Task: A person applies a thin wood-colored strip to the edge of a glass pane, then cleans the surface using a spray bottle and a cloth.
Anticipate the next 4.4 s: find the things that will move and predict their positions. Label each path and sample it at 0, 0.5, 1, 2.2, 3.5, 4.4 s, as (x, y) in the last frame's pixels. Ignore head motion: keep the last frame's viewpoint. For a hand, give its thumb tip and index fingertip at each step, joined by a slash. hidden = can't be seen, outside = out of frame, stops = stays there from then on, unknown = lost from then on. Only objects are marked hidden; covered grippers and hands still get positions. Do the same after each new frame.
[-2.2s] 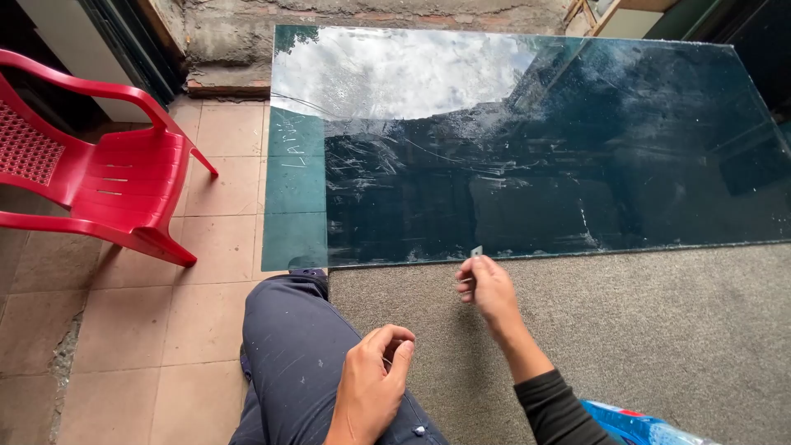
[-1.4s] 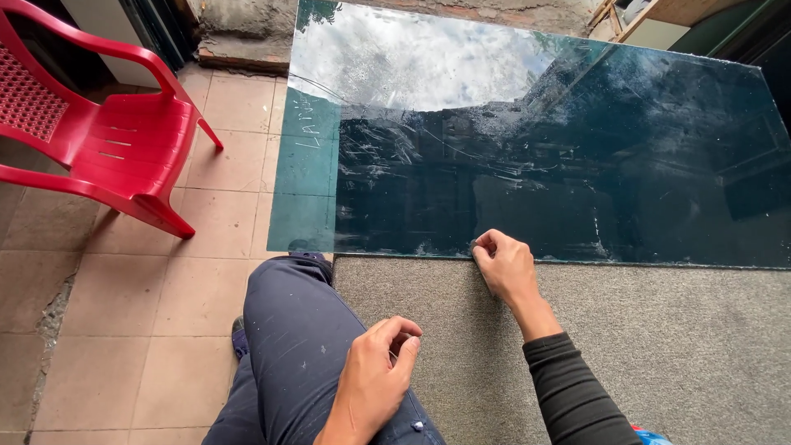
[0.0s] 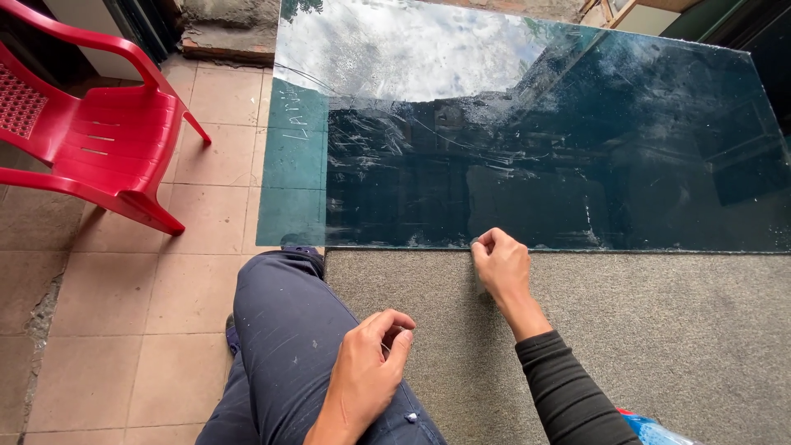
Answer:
metal utility knife blade: (475, 251) (472, 266) (466, 267) (468, 268) stops

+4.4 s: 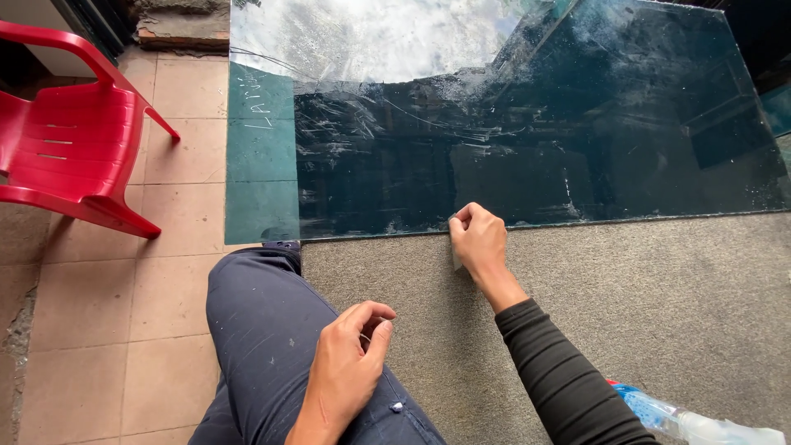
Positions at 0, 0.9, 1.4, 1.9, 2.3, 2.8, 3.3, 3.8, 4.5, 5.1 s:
metal utility knife blade: (455, 251) (453, 248) (450, 242) (454, 245) (446, 233) (443, 230) (442, 229) (442, 229) (446, 256) (439, 262)
right hand: (457, 219)/(456, 226) (453, 212)/(454, 221) (450, 216)/(452, 223) (455, 213)/(455, 221) (450, 211)/(452, 219) (448, 213)/(449, 220) (446, 214)/(446, 222) (448, 214)/(449, 222) (446, 221)/(446, 230) (440, 228)/(439, 237)

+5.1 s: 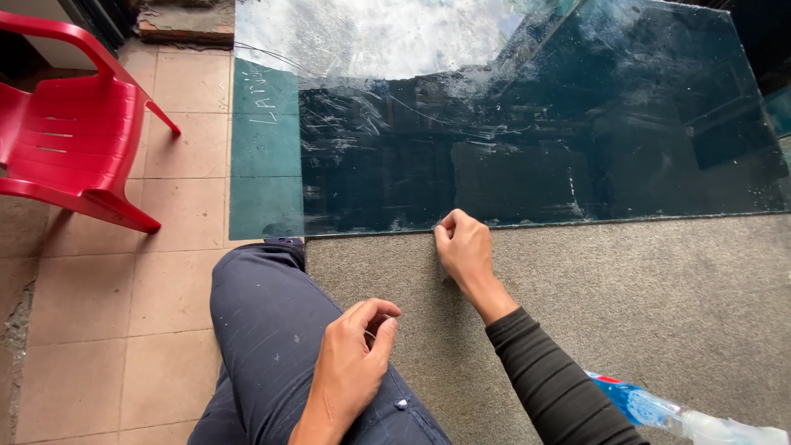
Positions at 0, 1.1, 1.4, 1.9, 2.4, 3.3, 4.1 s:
metal utility knife blade: (441, 261) (439, 263) (427, 279) (443, 224) (442, 224) hidden hidden
right hand: (443, 226)/(442, 236) (444, 225)/(442, 235) (422, 248)/(422, 257) (445, 221)/(447, 226) (446, 219)/(448, 225) (439, 225)/(442, 235) (442, 223)/(444, 233)

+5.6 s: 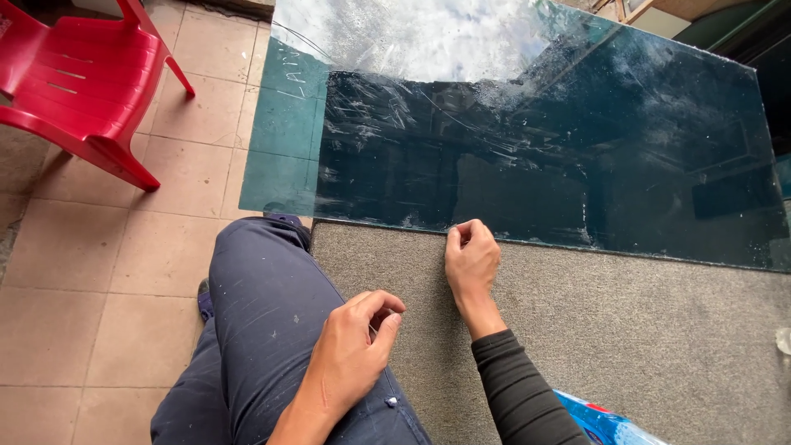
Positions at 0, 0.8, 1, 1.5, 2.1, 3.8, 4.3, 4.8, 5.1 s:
metal utility knife blade: hidden hidden hidden (425, 240) (420, 206) (412, 203) hidden hidden hidden
left hand: (395, 316)/(404, 317) (402, 268)/(406, 232) (369, 243)/(364, 195) (381, 259)/(363, 199) (383, 254)/(364, 196) (385, 252)/(364, 194) unknown
right hand: (456, 228)/(455, 238) (445, 244)/(441, 252) (433, 223)/(431, 226) (433, 210)/(437, 209) (427, 206)/(420, 206) (418, 215)/(421, 212) unknown

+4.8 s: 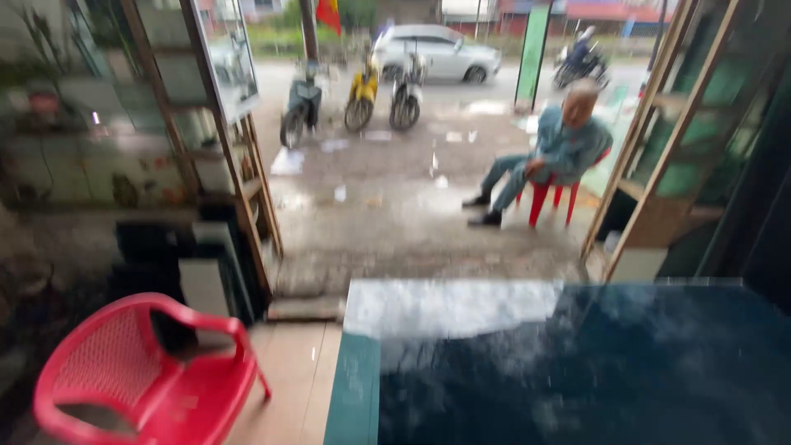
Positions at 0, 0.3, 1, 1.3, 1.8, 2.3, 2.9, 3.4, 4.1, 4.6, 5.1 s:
left hand: outside/(426, 411) outside stops
right hand: (477, 440)/(480, 441) outside stops

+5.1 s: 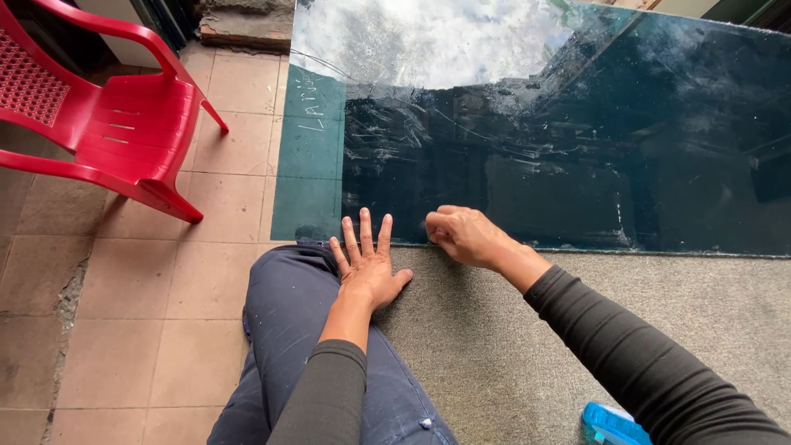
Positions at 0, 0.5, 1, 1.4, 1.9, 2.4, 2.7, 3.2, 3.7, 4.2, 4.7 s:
plaid cloth: hidden hidden hidden hidden hidden (527, 441) (501, 401) (478, 401) (540, 424) (420, 360) (404, 283)
left hand: (408, 275)/(386, 218) (408, 275)/(386, 218) (407, 276)/(386, 218) (407, 276)/(386, 218) (394, 259)/(388, 227) (348, 250)/(358, 235) (336, 264)/(347, 250) (330, 258)/(341, 244) (312, 281)/(325, 267) (332, 278)/(350, 273) unknown
right hand: (432, 238)/(435, 236) (435, 241)/(437, 239) (431, 239)/(435, 238) (431, 242)/(435, 243) outside/(508, 426) (534, 336)/(533, 335) (524, 271)/(532, 265) (501, 412)/(495, 395) (568, 436)/(568, 419) (425, 375)/(427, 365) (451, 274)/(433, 286)

